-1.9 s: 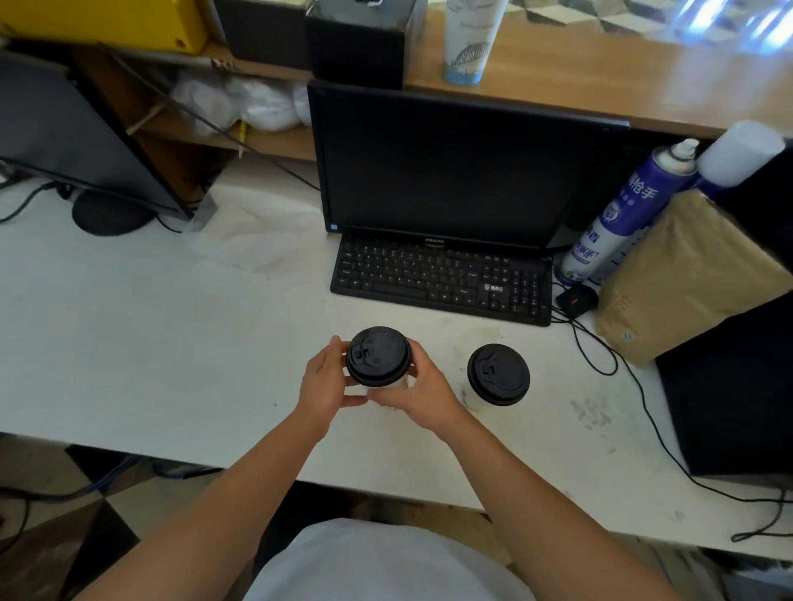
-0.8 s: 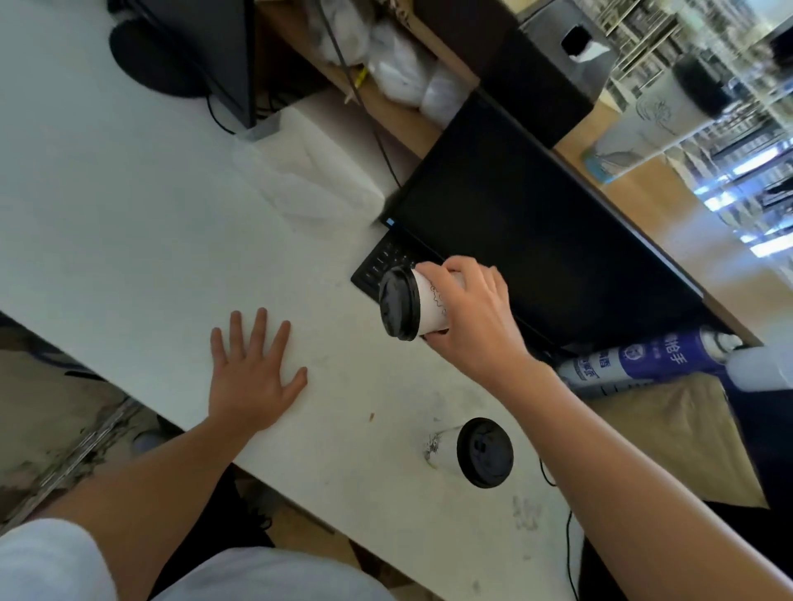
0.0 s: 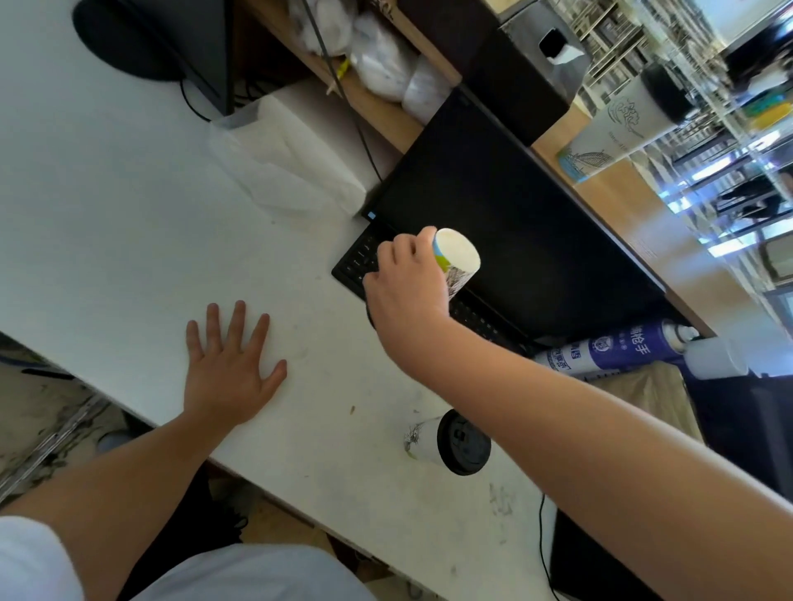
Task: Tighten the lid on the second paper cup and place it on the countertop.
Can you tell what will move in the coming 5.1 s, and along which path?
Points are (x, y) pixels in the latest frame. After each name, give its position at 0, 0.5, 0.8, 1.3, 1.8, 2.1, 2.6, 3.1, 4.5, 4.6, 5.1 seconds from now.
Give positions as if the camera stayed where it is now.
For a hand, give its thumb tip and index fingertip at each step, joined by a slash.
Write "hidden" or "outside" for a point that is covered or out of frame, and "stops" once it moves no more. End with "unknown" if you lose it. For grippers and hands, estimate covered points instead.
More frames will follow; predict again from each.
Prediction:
white paper cup with black lid: (428, 280) (419, 297) (422, 304) (420, 316) (439, 311) (410, 328) (401, 322) (394, 309) (650, 214) (664, 199) (634, 196)
left hand: (283, 360)/(259, 317) (283, 361)/(260, 318) (284, 361)/(261, 318) (284, 360)/(259, 316) (286, 363)/(262, 316) (345, 364)/(353, 321) (418, 360)/(434, 297) (393, 325)/(424, 276) (713, 242)/(723, 196) (711, 224)/(730, 184) (674, 215)/(691, 181)
right hand: (398, 302)/(390, 272) (385, 315)/(378, 285) (392, 325)/(382, 295) (408, 350)/(414, 283) (424, 322)/(496, 295) (401, 342)/(469, 319) (392, 332)/(460, 312) (399, 336)/(432, 292) (733, 228)/(762, 206) (751, 211)/(777, 190) (692, 200)/(725, 183)

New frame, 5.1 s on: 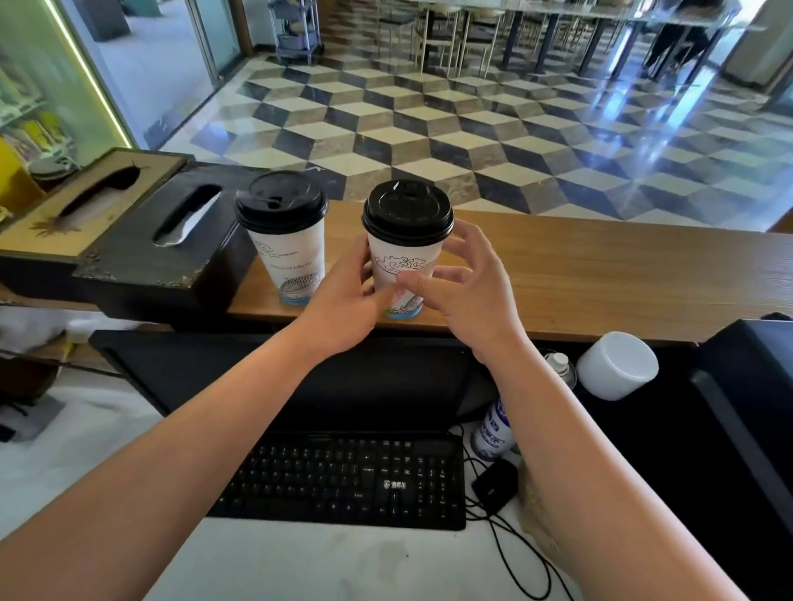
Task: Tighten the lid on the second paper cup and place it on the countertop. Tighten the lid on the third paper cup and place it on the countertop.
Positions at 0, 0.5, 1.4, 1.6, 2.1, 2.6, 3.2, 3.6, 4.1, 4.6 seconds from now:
white paper cup with black lid: (405, 252) (407, 249) (428, 243) stops
left hand: (405, 284)/(398, 238) (408, 283)/(396, 233) (332, 520)/(344, 458) outside/(294, 538) outside outside outside outside outside outside
right hand: (393, 272)/(434, 216) (398, 273)/(434, 226) (390, 515)/(394, 471) outside/(410, 564) outside outside outside outside outside outside

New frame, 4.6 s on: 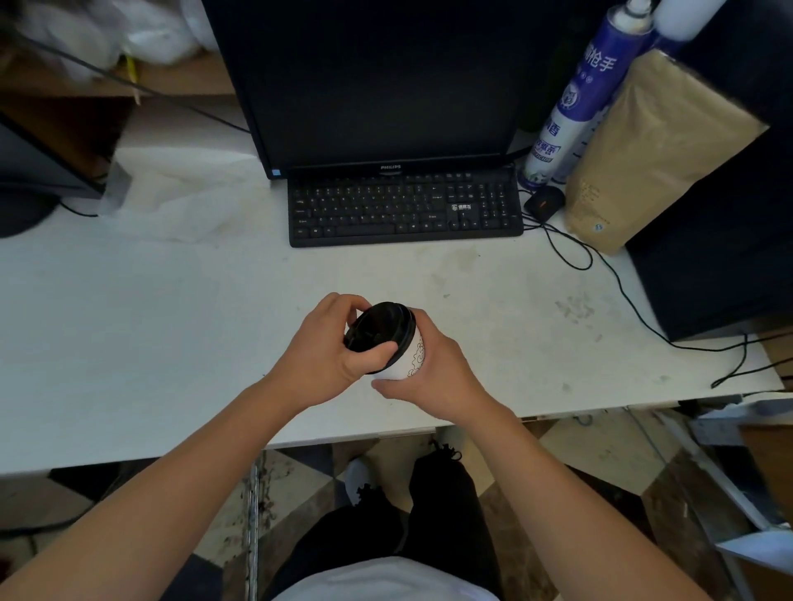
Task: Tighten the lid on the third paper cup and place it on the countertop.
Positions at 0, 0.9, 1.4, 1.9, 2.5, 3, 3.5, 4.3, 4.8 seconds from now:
white paper cup with black lid: (393, 349) (390, 349) (391, 332) (391, 352) (398, 343) (386, 348) (385, 346) (387, 327) (382, 320)
left hand: (391, 344)/(376, 310) (389, 352)/(378, 301) (398, 294)/(358, 305) (394, 353)/(376, 306) (417, 316)/(369, 302) (408, 354)/(372, 295) (402, 329)/(359, 281) (378, 296)/(369, 260) (367, 285)/(374, 249)
right hand: (375, 382)/(390, 315) (372, 385)/(375, 319) (361, 355)/(394, 300) (378, 388)/(379, 322) (367, 367)/(398, 307) (351, 380)/(390, 309) (349, 363)/(382, 296) (369, 348)/(359, 288) (367, 337)/(350, 284)

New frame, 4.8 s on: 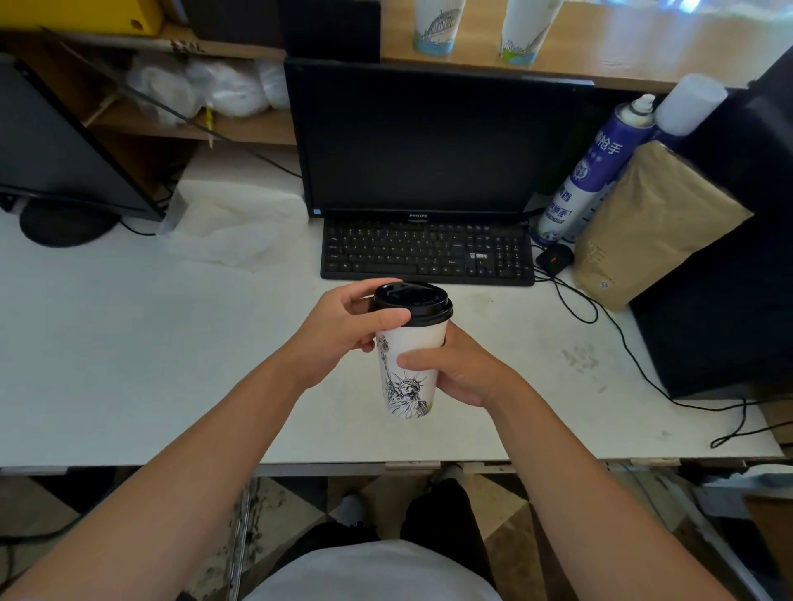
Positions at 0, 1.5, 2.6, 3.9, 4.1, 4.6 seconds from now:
white paper cup with black lid: (411, 349) (415, 339) (397, 343) (371, 357) (369, 364) (369, 366)
left hand: (405, 317)/(409, 286) (416, 347)/(400, 288) (428, 351)/(413, 282) (389, 371)/(358, 314) (345, 335)/(341, 323) (336, 343)/(365, 340)
right hand: (396, 364)/(382, 315) (400, 371)/(412, 308) (379, 377)/(384, 304) (403, 368)/(385, 336) (403, 339)/(382, 343) (401, 344)/(384, 348)

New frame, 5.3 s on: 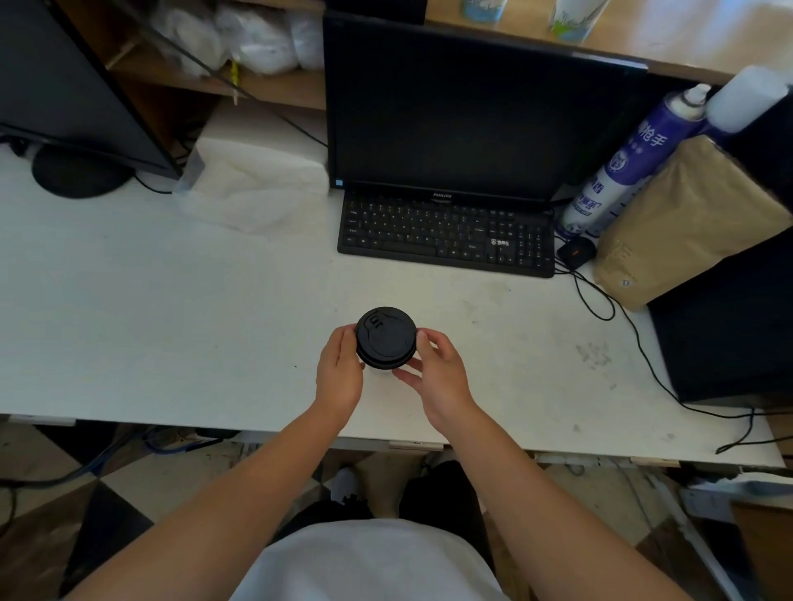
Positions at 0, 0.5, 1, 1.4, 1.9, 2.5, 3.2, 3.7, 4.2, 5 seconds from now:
white paper cup with black lid: (385, 344) (378, 344) (377, 345) (380, 340) (400, 324) (426, 313) (427, 232) (428, 247) (456, 266) (485, 263)
left hand: (347, 331)/(366, 328) (342, 319)/(344, 332) (342, 319)/(356, 317) (343, 328)/(356, 323) (346, 304)/(376, 314) (343, 355)/(311, 329) (339, 353)/(309, 326) (339, 351)/(309, 324) (339, 353)/(309, 328) (410, 301)/(406, 284)
right hand: (420, 335)/(410, 333) (410, 330)/(393, 330) (412, 331)/(404, 332) (412, 334)/(400, 328) (386, 346)/(407, 279) (433, 343)/(418, 280) (434, 260)/(393, 240) (434, 274)/(394, 251) (461, 290)/(420, 257) (475, 302)/(486, 254)

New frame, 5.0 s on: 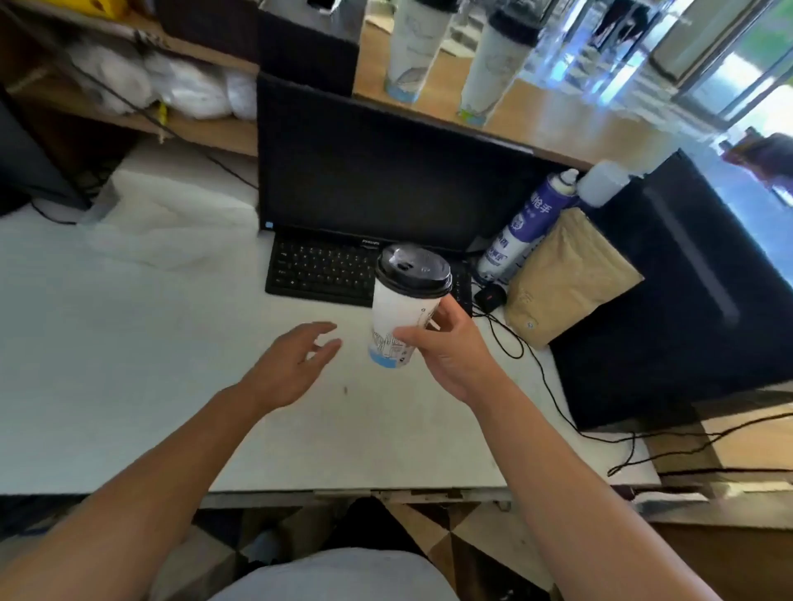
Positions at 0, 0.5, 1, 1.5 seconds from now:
white paper cup with black lid: (404, 307) (443, 286) (477, 263) (567, 118)
left hand: (336, 342)/(333, 325) (438, 317)/(433, 263) (477, 294)/(470, 244) (573, 146)/(557, 99)
right hand: (395, 342)/(405, 299) (442, 323)/(443, 269) (480, 290)/(484, 247) (568, 139)/(582, 106)

